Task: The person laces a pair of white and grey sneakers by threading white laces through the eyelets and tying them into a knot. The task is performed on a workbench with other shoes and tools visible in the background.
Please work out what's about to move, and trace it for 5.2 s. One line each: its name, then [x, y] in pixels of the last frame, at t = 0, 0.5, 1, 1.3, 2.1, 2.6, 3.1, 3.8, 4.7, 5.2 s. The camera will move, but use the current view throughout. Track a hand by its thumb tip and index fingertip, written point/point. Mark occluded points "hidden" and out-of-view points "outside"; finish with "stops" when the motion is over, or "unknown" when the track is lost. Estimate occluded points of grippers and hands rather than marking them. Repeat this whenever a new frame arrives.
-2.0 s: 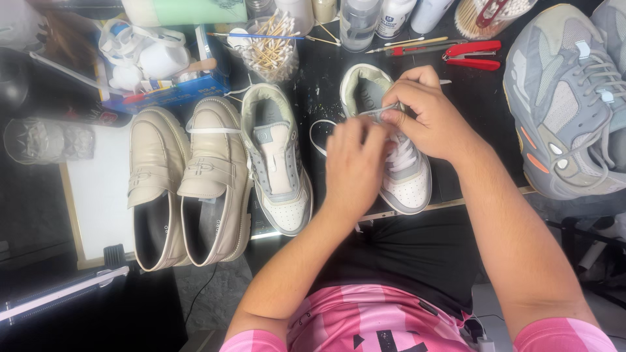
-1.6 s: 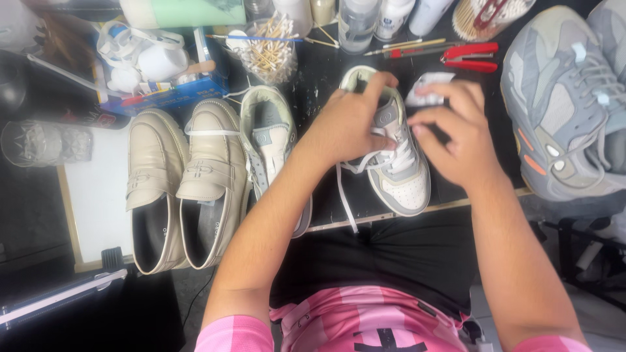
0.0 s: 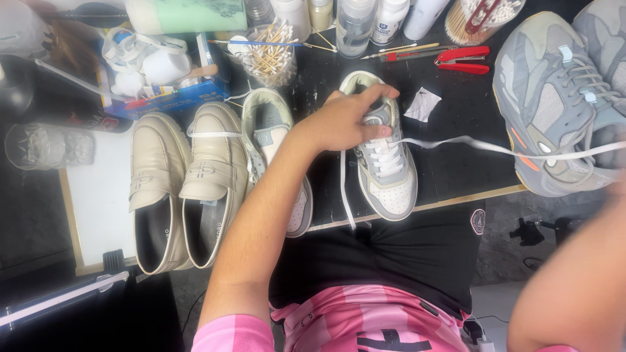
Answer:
white shoelace: [430, 145] [392, 152] [391, 149] [392, 148] [392, 142] [391, 142] [390, 142] [387, 140] [383, 137] [381, 135]
left hand: [387, 132]/[393, 94] [376, 138]/[397, 92] [372, 144]/[399, 92] [370, 145]/[400, 93] [382, 123]/[380, 102] [380, 135]/[378, 128] [384, 137]/[384, 130] [372, 113]/[371, 106] unknown
right hand: [531, 130]/[545, 108] [399, 147]/[401, 139] [395, 148]/[400, 145] [400, 148]/[398, 138] [416, 133]/[413, 127] [403, 138]/[403, 130] [395, 138]/[400, 130] [395, 109]/[387, 106] [391, 106]/[385, 104] [403, 135]/[399, 123]

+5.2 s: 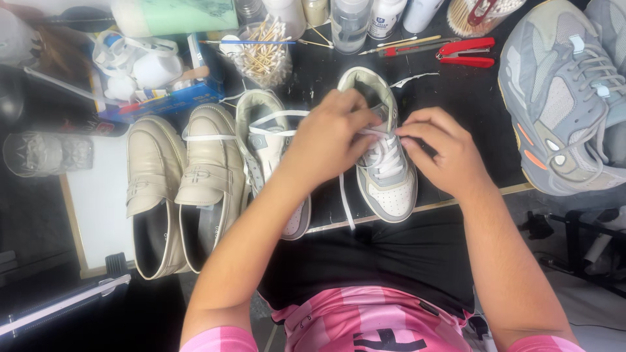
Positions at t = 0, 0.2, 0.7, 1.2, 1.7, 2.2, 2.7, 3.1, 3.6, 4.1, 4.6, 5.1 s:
white shoelace: [380, 143] [384, 148] [386, 149] [387, 148] [385, 154] [388, 150] [388, 151] [386, 150] [384, 150] [382, 154] stops
left hand: [372, 133]/[371, 119] [392, 114]/[386, 108] [397, 124]/[381, 116] [396, 124]/[382, 115] [395, 124]/[381, 115] [392, 129]/[383, 116] [381, 136]/[381, 132] [379, 120]/[377, 116] [378, 112]/[371, 102] [376, 112]/[373, 105] [379, 111]/[368, 113] [377, 105]/[362, 121]
right hand: [404, 141]/[399, 130] [401, 146]/[390, 139] [403, 142]/[400, 141] [400, 141]/[398, 136] [408, 144]/[411, 133] [399, 138]/[405, 136] [402, 143]/[407, 140] [401, 143]/[402, 137] [395, 151]/[400, 137] [364, 186]/[405, 127] [368, 184]/[403, 136] [382, 170]/[392, 167]

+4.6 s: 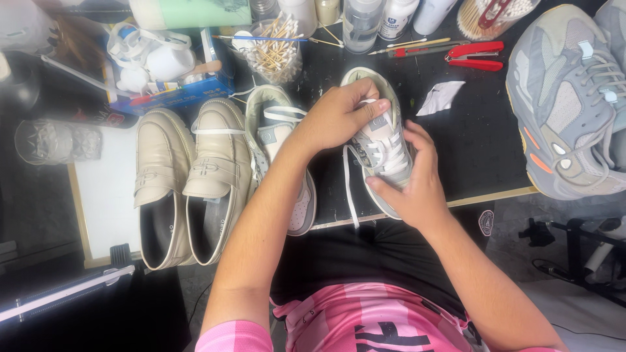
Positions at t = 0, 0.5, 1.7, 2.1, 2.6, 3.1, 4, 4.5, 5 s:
white shoelace: [388, 151] [385, 153] [319, 130] [350, 141] [372, 151] [367, 151] [374, 153] [386, 136] [403, 134]
left hand: [386, 106]/[374, 108] [385, 100]/[368, 116] [207, 150]/[171, 127] [301, 155]/[299, 145] [358, 144]/[346, 136] [358, 142]/[357, 128] [367, 144]/[360, 127] [361, 136]/[359, 127] [359, 131]/[359, 124]
right hand: [371, 180]/[408, 133] [386, 166]/[396, 163] [372, 148]/[373, 133] [368, 142]/[367, 130] [385, 140]/[383, 134] [375, 142]/[372, 132] [371, 134]/[369, 124] [467, 75]/[458, 79] [608, 68]/[604, 66]

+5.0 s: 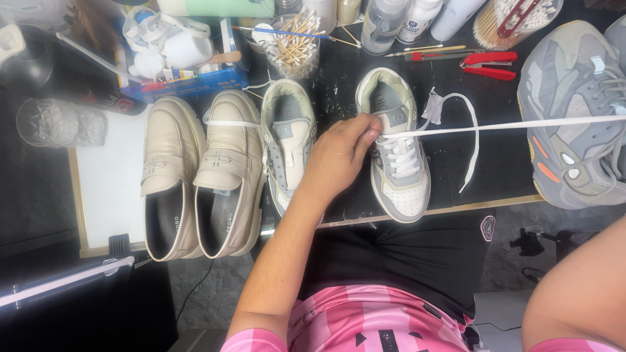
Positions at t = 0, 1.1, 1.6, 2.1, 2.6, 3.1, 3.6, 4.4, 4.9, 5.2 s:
white shoelace: [411, 139] [405, 142] [403, 141] [400, 144] [402, 144] [405, 144] [405, 146] [407, 153] stops
left hand: [376, 131]/[376, 125] [384, 148]/[385, 135] [384, 148]/[386, 137] [385, 142]/[386, 137] [391, 143]/[391, 133] [393, 141]/[394, 135] [396, 146]/[404, 140] [405, 143]/[402, 143] [403, 142]/[403, 129] [402, 146]/[399, 121]
right hand: [609, 86]/[605, 84] [423, 114]/[430, 112] [416, 143]/[412, 130] [414, 154]/[417, 144] [416, 141]/[414, 132] [423, 131]/[426, 123] [418, 137]/[423, 126] [422, 135]/[418, 118] [419, 134]/[420, 115] [419, 136]/[427, 130]

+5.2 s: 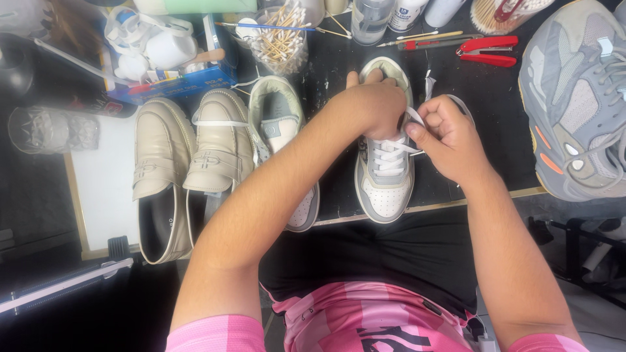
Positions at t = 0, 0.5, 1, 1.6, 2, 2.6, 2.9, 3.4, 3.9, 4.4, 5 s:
white shoelace: [396, 147] [401, 146] [403, 144] [402, 146] [402, 137] [396, 135] [397, 133] [398, 132] [398, 135] [400, 137] [404, 130]
left hand: [394, 138]/[392, 112] [402, 140]/[393, 129] [398, 133]/[393, 127] [398, 138]/[393, 129] [386, 138]/[380, 128] [369, 133]/[369, 122] [374, 132]/[372, 125] [373, 126]/[374, 110] [384, 113]/[401, 82] [390, 114]/[392, 101] [358, 86]/[358, 77]
right hand: [410, 128]/[419, 121] [412, 124]/[419, 125] [411, 126]/[415, 128] [414, 126]/[418, 130] [441, 110]/[438, 118] [444, 100]/[440, 105] [452, 89]/[446, 97] [468, 80]/[465, 91] [468, 77]/[462, 90] [453, 81]/[445, 90] [381, 183]/[441, 134]

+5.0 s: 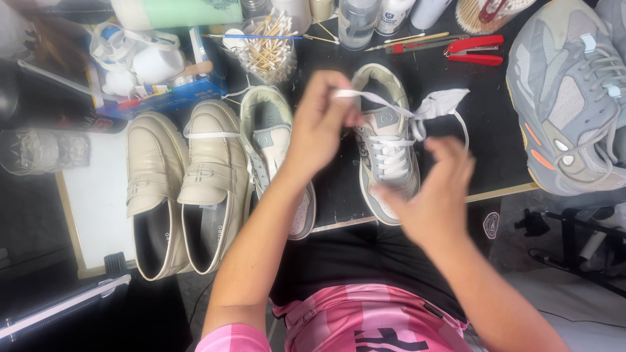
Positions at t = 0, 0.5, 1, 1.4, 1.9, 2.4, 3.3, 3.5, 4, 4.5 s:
white shoelace: [396, 135] [401, 148] [397, 143] [389, 140] [385, 137] [394, 142] [391, 140] [390, 140] [393, 147] [395, 156]
left hand: [349, 93]/[349, 85] [297, 231]/[300, 220] [379, 143]/[382, 128] [374, 131]/[377, 123] [377, 140]/[378, 128] [386, 137]/[381, 131] [384, 140]/[382, 130] [386, 142]/[381, 132] [391, 143]/[386, 125] [392, 141]/[396, 124]
right hand: [376, 187]/[432, 137] [442, 178]/[415, 124] [410, 142]/[412, 128] [387, 151]/[398, 138] [388, 149]/[396, 139] [396, 138]/[398, 133] [397, 145]/[401, 142] [395, 144]/[400, 140] [400, 143]/[404, 138] [401, 145]/[407, 137]

